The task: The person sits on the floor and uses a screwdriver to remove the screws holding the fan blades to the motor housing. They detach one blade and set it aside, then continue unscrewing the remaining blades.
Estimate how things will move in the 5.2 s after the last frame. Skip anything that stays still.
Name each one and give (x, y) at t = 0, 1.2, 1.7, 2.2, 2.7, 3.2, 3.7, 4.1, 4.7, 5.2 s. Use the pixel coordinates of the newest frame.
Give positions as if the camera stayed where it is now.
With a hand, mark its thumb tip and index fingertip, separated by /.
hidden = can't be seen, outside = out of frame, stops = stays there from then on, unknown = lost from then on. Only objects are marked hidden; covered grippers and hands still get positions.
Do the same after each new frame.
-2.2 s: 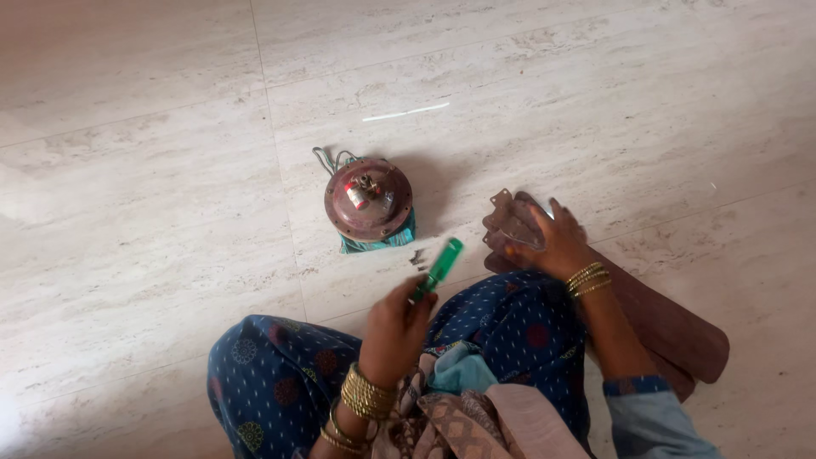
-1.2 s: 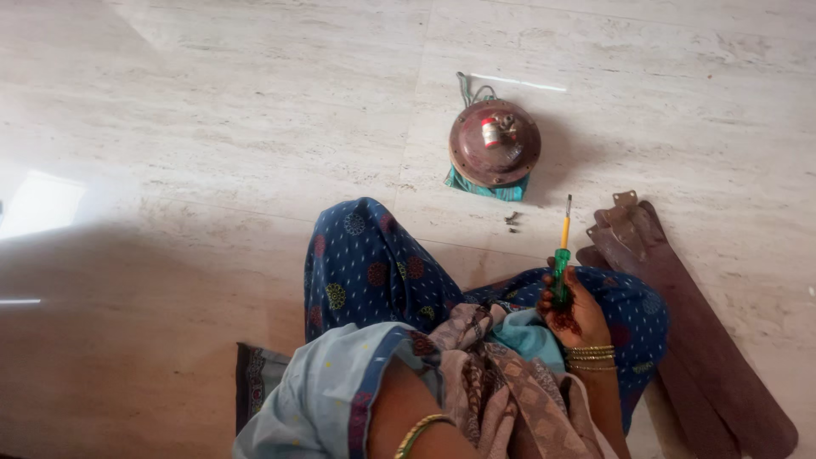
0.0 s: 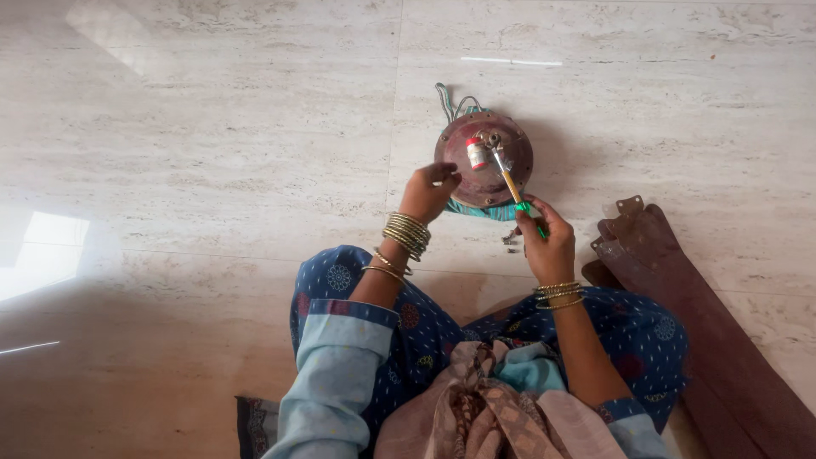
green-handled screwdriver: (518, 196) (495, 203) (500, 204) (502, 204) (495, 205) (497, 210) (497, 214) (491, 215) (520, 208) (543, 196)
left hand: (460, 178)/(457, 168) (494, 194)/(493, 193) (487, 182)/(488, 180) (495, 183)/(497, 182) (495, 185)/(494, 187) (467, 177)/(463, 157) (464, 170)/(455, 133) (469, 167)/(457, 130) (472, 169)/(462, 130) (487, 180)/(454, 122)
right hand: (519, 213)/(523, 197) (489, 224)/(501, 205) (492, 221)/(502, 206) (494, 218)/(501, 206) (489, 221)/(489, 214) (490, 228)/(498, 213) (492, 233)/(497, 220) (483, 230)/(490, 217) (513, 222)/(516, 208) (536, 203)/(533, 197)

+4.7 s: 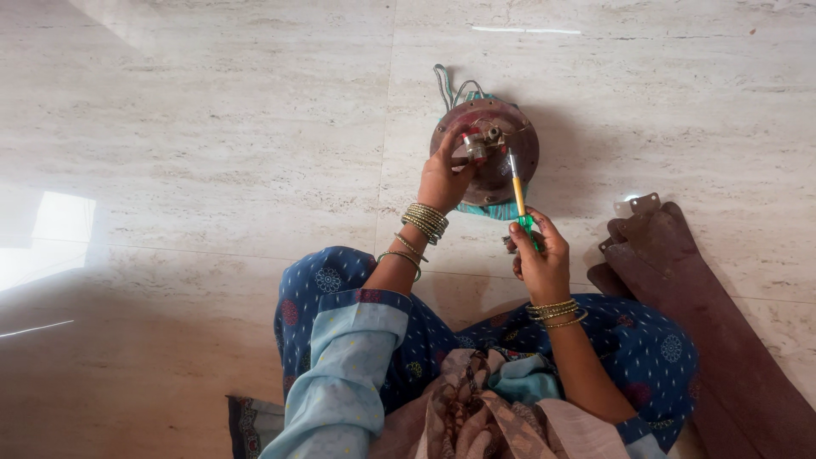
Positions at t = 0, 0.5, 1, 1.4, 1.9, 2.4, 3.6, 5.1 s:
green-handled screwdriver: (522, 208) (547, 195) (538, 198) (536, 200) (507, 202) (509, 200) (520, 198) (503, 202)
teal cloth bag with straps: (490, 210) (490, 210) (485, 209) (477, 207) (459, 207) stops
left hand: (473, 163)/(462, 122) (488, 175)/(454, 114) (476, 197)/(429, 143) (457, 192)/(427, 146) (434, 181)/(429, 134) (434, 181)/(429, 133) (464, 143)/(474, 115) (464, 143)/(467, 112)
right hand: (514, 223)/(519, 206) (539, 203)/(536, 195) (525, 209)/(534, 199) (525, 218)/(533, 204) (500, 219)/(507, 200) (497, 210)/(509, 186) (515, 206)/(517, 195) (513, 187)/(498, 199)

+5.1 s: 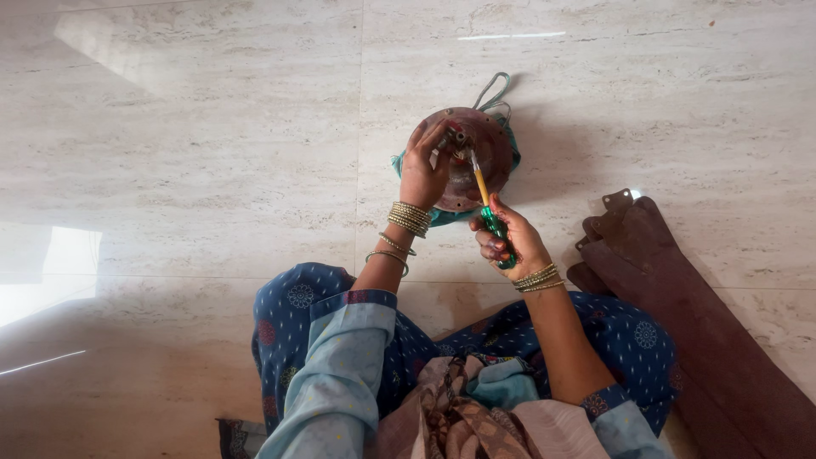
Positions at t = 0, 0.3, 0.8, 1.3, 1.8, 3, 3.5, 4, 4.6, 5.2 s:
teal cloth bag with straps: (446, 215) (446, 215) (452, 205) (464, 208) stops
left hand: (447, 151)/(448, 121) (426, 138)/(426, 129) (424, 156)/(421, 150) (430, 171)/(397, 147) (453, 157)/(453, 140) (470, 174)/(435, 123) (437, 139)/(431, 120) (443, 141)/(442, 130) (435, 142)/(431, 138) (489, 178)/(494, 175)
right hand: (496, 192)/(483, 205) (492, 209)/(481, 195) (484, 215)/(489, 193) (482, 217)/(489, 193) (480, 210)/(485, 188) (483, 221)/(490, 199) (478, 220)/(487, 202) (485, 215)/(497, 199) (491, 211)/(493, 205) (486, 217)/(499, 197)

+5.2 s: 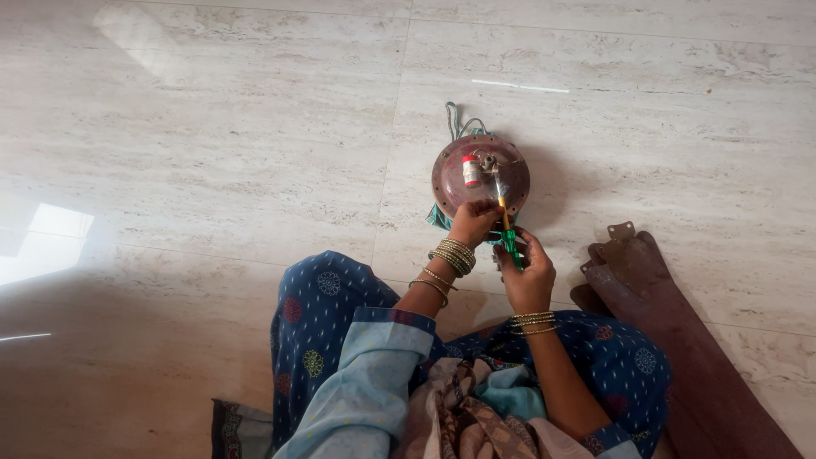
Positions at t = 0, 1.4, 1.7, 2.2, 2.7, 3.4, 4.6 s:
left hand: (501, 210)/(506, 207) (499, 207)/(502, 207) (500, 204)/(501, 205) (495, 202)/(496, 201) (495, 202)/(495, 204) (495, 203)/(499, 207) (486, 205)/(485, 207)
right hand: (498, 246)/(512, 228) (517, 231)/(504, 241) (498, 238)/(503, 236) (502, 235)/(496, 235) (497, 237)/(497, 237) (493, 239)/(494, 237) (484, 239)/(491, 232)

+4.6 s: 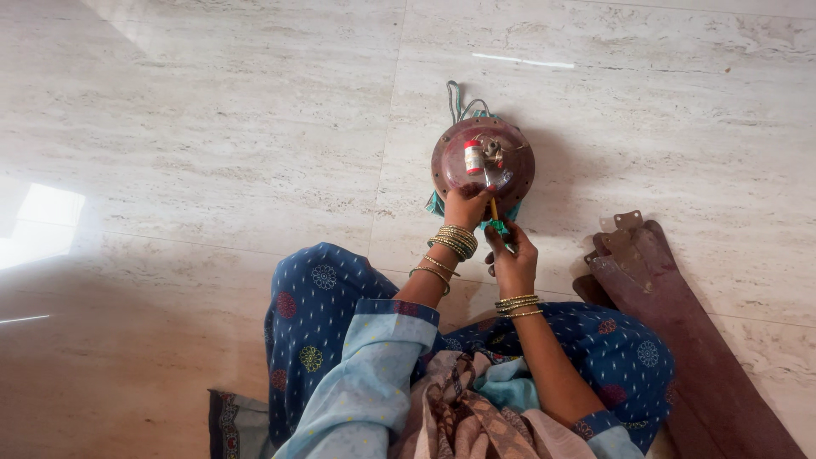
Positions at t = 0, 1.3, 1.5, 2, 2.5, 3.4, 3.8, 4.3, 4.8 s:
left hand: (489, 189)/(489, 191) (495, 184)/(495, 189) (497, 184)/(499, 190) (499, 187)/(504, 189) (499, 189)/(504, 191) (504, 183)/(507, 187) (504, 184)/(507, 190) (502, 181)/(505, 183) (503, 181)/(506, 181)
right hand: (488, 226)/(495, 219) (490, 225)/(494, 211) (496, 223)/(500, 210) (503, 225)/(503, 213) (502, 223)/(503, 214) (516, 215)/(509, 211) (506, 220)/(503, 213) (508, 212)/(499, 217) (524, 205)/(516, 234)

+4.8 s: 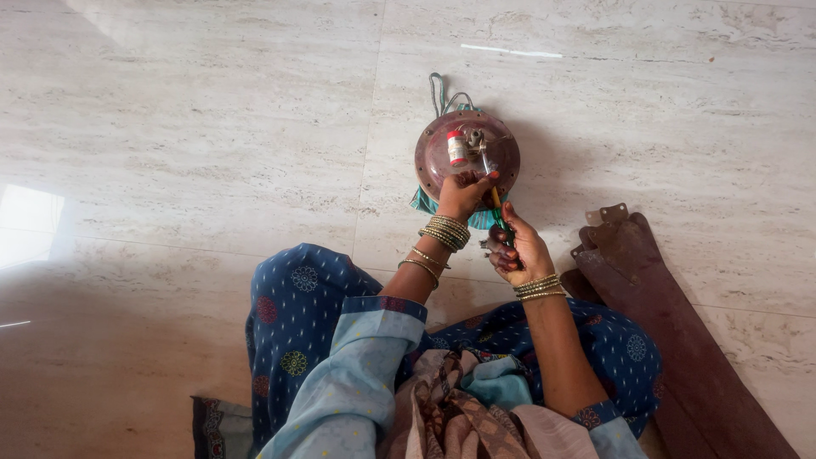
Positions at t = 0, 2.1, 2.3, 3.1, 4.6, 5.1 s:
green-handled screwdriver: (497, 205) (504, 206) (515, 208) (493, 212) (489, 206) (484, 207)
right hand: (512, 200)/(505, 230) (496, 217)/(496, 216) (499, 217)/(507, 211) (487, 223)/(488, 213) (485, 215)/(484, 207) (485, 216)/(481, 208)

